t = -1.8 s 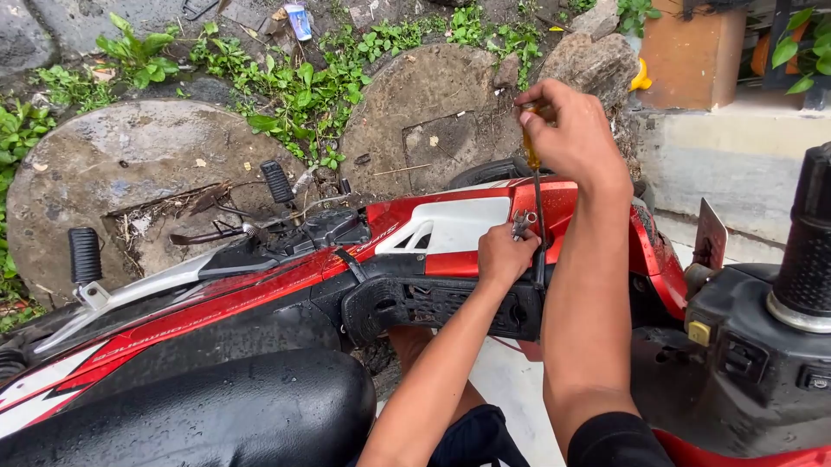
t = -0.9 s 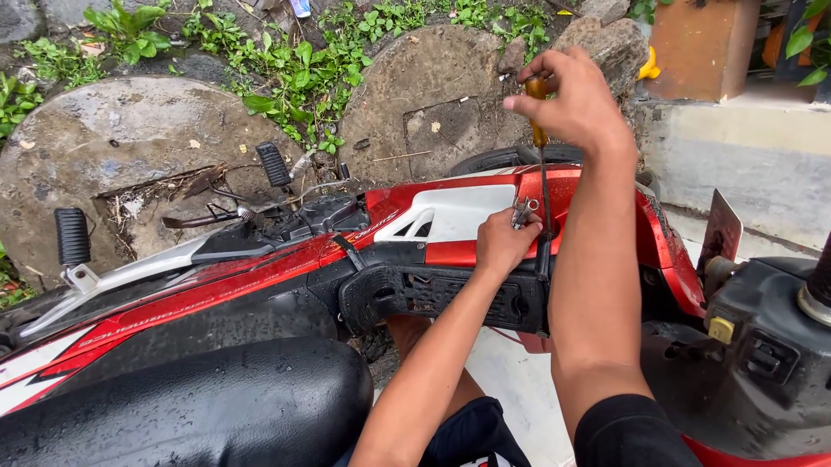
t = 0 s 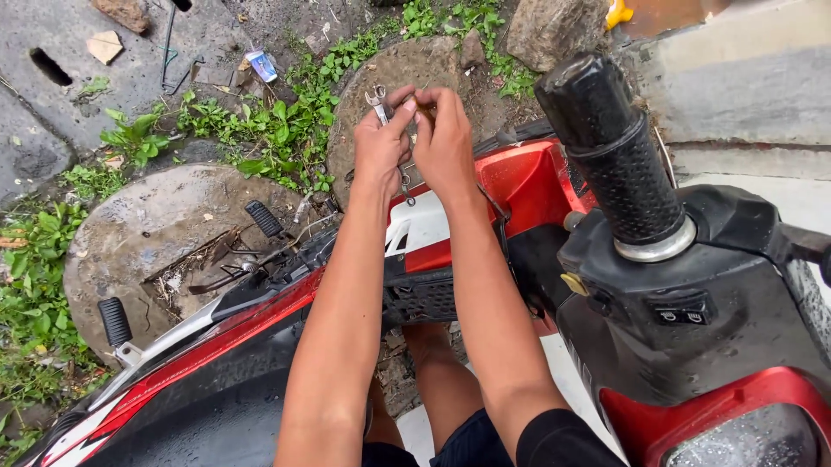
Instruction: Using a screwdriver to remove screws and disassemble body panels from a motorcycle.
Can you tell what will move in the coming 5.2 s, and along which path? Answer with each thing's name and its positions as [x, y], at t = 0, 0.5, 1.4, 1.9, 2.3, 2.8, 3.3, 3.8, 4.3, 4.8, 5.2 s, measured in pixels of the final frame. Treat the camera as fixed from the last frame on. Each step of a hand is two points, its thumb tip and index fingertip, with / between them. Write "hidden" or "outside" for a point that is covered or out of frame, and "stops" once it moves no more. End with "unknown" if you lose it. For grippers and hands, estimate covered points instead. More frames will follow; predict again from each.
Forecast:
yellow-handled screwdriver: [422, 114] [449, 130] [462, 121] [417, 117] [309, 267] [258, 326] [272, 302] stops
bunch of silver wrenches: [392, 140] [399, 129] [413, 115] [392, 159] [278, 253] [237, 307] [255, 284] stops
left hand: [414, 103]/[413, 89] [420, 91]/[424, 80] [441, 82]/[440, 77] [403, 110]/[410, 126] [275, 194]/[303, 213] [235, 258]/[260, 273] [262, 236]/[281, 255] [259, 238]/[278, 257] [261, 239]/[281, 257] stops
right hand: [424, 114]/[422, 102] [446, 134]/[451, 129] [457, 122]/[464, 122] [412, 128]/[416, 119] [482, 191]/[490, 191] [481, 213]/[489, 206] [503, 202]/[510, 177] [499, 200]/[508, 173] [490, 193]/[505, 179] stops

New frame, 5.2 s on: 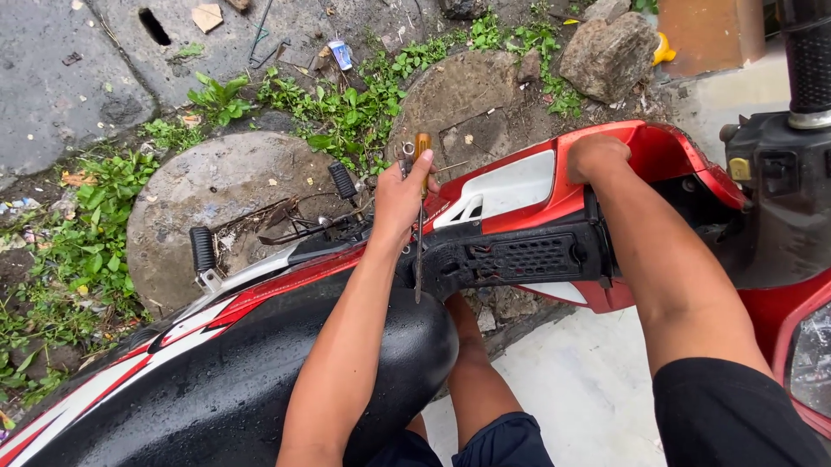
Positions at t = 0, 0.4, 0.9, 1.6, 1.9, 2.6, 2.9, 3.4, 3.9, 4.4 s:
bunch of silver wrenches: [406, 195] [407, 195] [410, 195] [413, 195] [412, 195] [417, 199] [418, 202] stops
left hand: [430, 151]/[438, 171] [433, 153]/[439, 172] [431, 153]/[437, 174] [434, 152]/[440, 172] [436, 155]/[442, 174] [443, 157]/[448, 178] stops
right hand: [579, 166]/[589, 157] [584, 169]/[582, 163] [586, 167]/[593, 151] [578, 156]/[592, 154] [574, 168]/[583, 170] [578, 176]/[595, 174] [584, 180]/[602, 177] [577, 191]/[599, 183] [584, 189]/[596, 184] [585, 187]/[596, 183]

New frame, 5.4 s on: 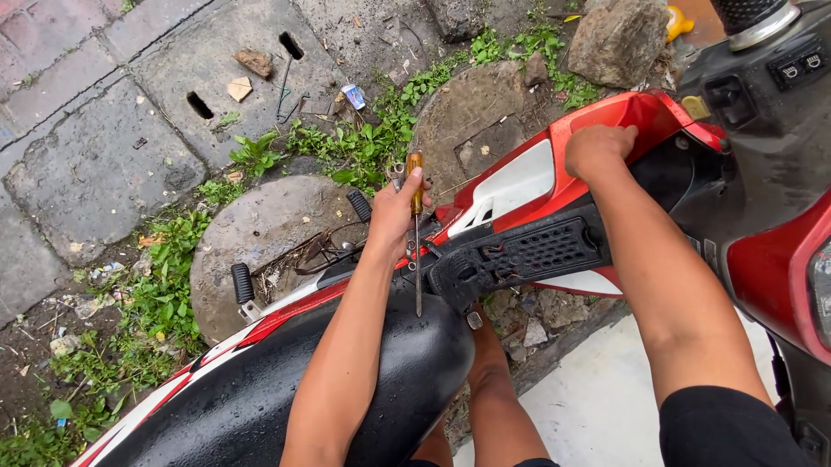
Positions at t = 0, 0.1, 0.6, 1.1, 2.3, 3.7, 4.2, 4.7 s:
yellow-handled screwdriver: [417, 228] [418, 228] [454, 216] [560, 91] [574, 74] [564, 86] stops
bunch of silver wrenches: [404, 214] [405, 212] [418, 214] [400, 212] [391, 204] stops
left hand: [418, 168]/[428, 187] [419, 168]/[428, 185] [451, 189]/[436, 185] [417, 173]/[415, 176] [408, 173]/[411, 176] stops
right hand: [586, 149]/[589, 147] [577, 149]/[585, 149] [441, 228]/[437, 186] [559, 95]/[564, 15] [566, 62]/[576, 1] [544, 38]/[531, 28] [526, 31]/[534, 22] [523, 42]/[532, 36]

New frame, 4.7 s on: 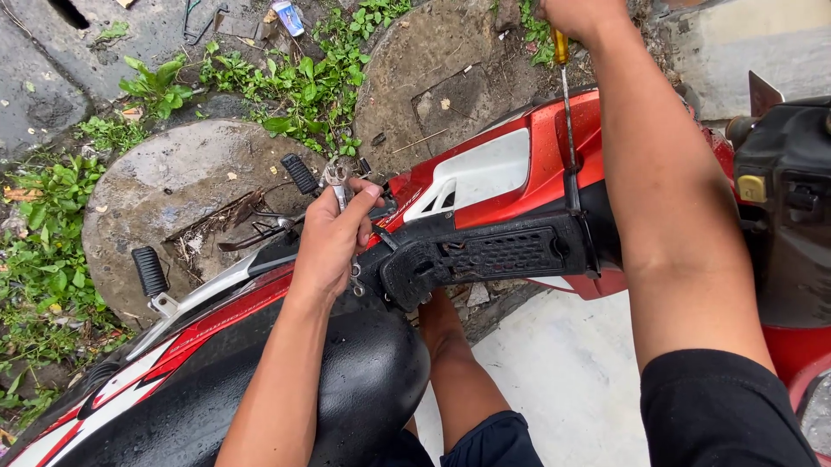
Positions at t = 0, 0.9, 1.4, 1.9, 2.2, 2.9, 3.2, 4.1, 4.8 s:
yellow-handled screwdriver: [564, 77] [565, 71] [558, 91] [546, 125] [485, 360] [564, 450] outside outside outside
bunch of silver wrenches: [347, 221] [346, 218] [350, 221] [337, 240] [386, 372] outside outside outside outside
left hand: [372, 189]/[375, 189] [372, 186]/[372, 186] [377, 183]/[379, 184] [361, 206]/[359, 207] [419, 328]/[419, 306] outside outside outside outside

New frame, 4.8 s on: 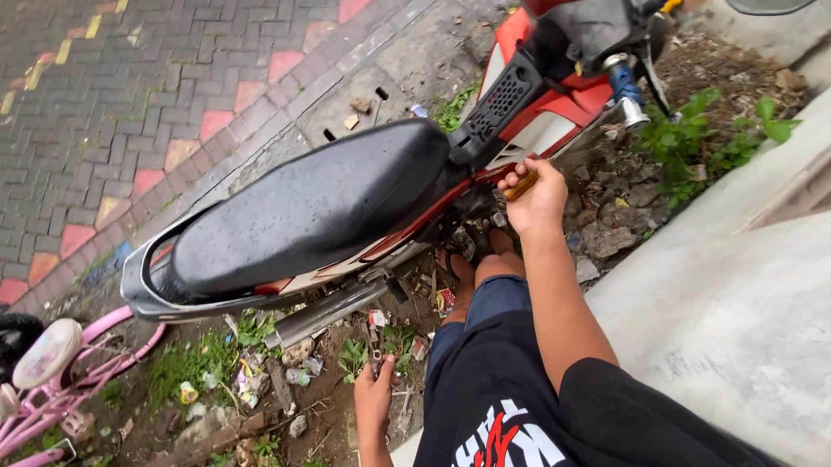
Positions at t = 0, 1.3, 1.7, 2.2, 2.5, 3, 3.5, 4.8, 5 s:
yellow-handled screwdriver: [543, 167] [391, 285] [373, 337] [422, 300] [427, 306] [427, 305] [422, 307] [502, 194] [525, 166]
bunch of silver wrenches: [377, 367] [360, 399] [357, 416] [371, 403] [376, 403] [378, 402] [382, 398] [422, 268] [461, 162]
left hand: [390, 360]/[394, 365] [385, 387]/[386, 386] [375, 407]/[381, 412] [392, 397]/[395, 400] [396, 401]/[399, 405] [401, 401]/[403, 405] [401, 399]/[403, 405] [429, 263]/[441, 267] [469, 166]/[474, 167]
right hand: [526, 164]/[529, 164] [399, 310]/[399, 302] [391, 353]/[389, 334] [433, 305]/[435, 294] [436, 306]/[438, 295] [436, 307]/[439, 296] [432, 310]/[438, 297] [504, 203]/[507, 206] [522, 173]/[522, 181]

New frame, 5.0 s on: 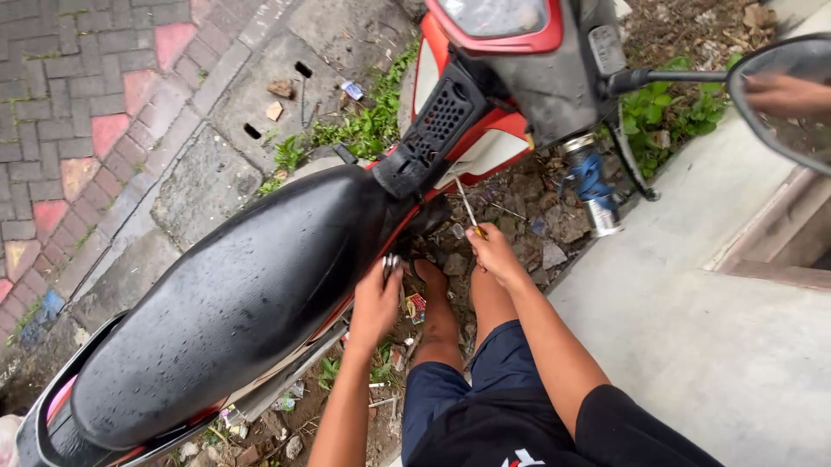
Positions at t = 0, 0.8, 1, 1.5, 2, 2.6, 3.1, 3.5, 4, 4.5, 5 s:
yellow-handled screwdriver: [471, 218] [485, 206] [473, 211] [473, 237] [469, 208] [475, 201] stops
bunch of silver wrenches: [388, 269] [328, 214] [327, 216] [324, 222] [359, 186] [356, 186] stops
left hand: [399, 275]/[406, 270] [376, 205]/[340, 195] [380, 207]/[340, 197] [382, 194]/[341, 193] [397, 197]/[388, 186] stops
right hand: [468, 232]/[470, 234] [490, 217]/[487, 204] [473, 229]/[476, 216] [474, 253]/[476, 244] [473, 222]/[472, 215] [481, 217]/[480, 206] stops

